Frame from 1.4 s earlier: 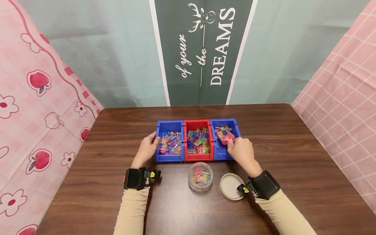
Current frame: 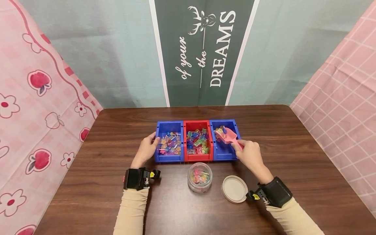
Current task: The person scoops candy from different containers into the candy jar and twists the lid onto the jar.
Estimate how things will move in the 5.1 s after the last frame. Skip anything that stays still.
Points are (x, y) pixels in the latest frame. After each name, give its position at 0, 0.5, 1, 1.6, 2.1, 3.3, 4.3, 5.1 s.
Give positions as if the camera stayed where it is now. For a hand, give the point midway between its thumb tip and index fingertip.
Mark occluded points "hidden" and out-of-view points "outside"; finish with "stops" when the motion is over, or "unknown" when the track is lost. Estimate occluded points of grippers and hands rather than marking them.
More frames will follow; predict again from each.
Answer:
pink plastic scoop: (230, 136) (231, 137) (232, 134) (225, 136) (219, 151) (216, 166) (215, 166) (223, 159)
right hand: (239, 144) (243, 145) (247, 141) (240, 142) (234, 153) (232, 166) (231, 166) (240, 161)

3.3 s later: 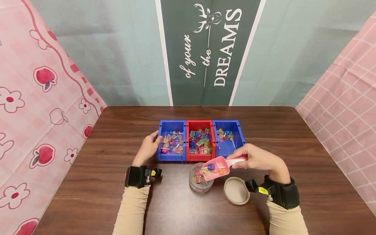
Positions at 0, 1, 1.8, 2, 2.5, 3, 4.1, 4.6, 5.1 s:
pink plastic scoop: (219, 167) (217, 166) (225, 160) (229, 159) (239, 151) (235, 148) (228, 147) (227, 144) (226, 141)
right hand: (235, 167) (233, 167) (243, 162) (245, 161) (255, 153) (250, 148) (238, 152) (236, 152) (234, 151)

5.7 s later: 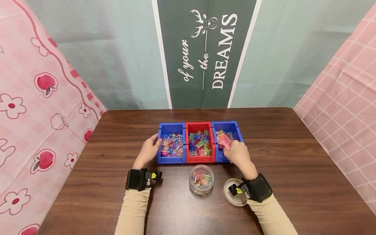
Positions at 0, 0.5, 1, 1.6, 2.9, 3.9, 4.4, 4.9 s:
pink plastic scoop: (225, 141) (225, 140) (226, 140) (227, 138) (227, 138) (229, 135) stops
right hand: (233, 153) (233, 153) (234, 152) (234, 149) (237, 144) (241, 142) (241, 142) (244, 140)

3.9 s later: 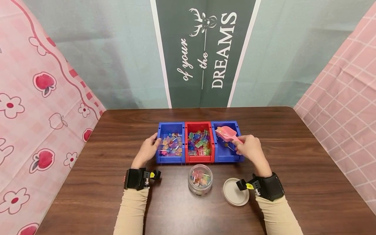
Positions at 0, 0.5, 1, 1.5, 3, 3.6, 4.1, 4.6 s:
pink plastic scoop: (229, 134) (229, 134) (230, 132) (230, 134) (217, 165) (216, 167) (215, 166) (225, 154)
right hand: (240, 142) (241, 142) (244, 140) (246, 143) (235, 169) (233, 167) (233, 166) (243, 155)

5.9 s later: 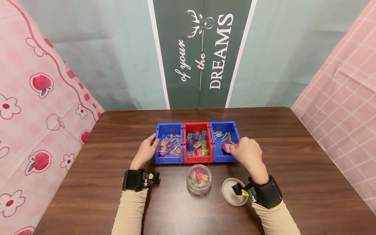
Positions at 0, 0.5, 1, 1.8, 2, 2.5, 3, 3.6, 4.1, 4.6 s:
pink plastic scoop: (227, 148) (228, 144) (228, 142) (227, 140) stops
right hand: (241, 150) (240, 151) (238, 150) (234, 151) (234, 152) (233, 153) (234, 152) stops

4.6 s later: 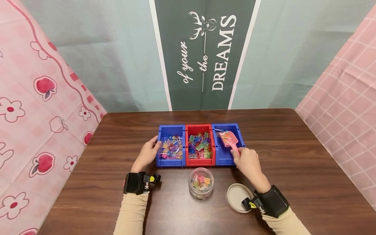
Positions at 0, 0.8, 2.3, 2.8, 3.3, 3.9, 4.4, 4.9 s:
pink plastic scoop: (230, 140) (232, 141) (229, 154) (220, 171) (219, 175) (219, 173) (219, 170) (232, 157)
right hand: (239, 154) (244, 157) (248, 166) (241, 177) (239, 179) (239, 175) (238, 172) (249, 159)

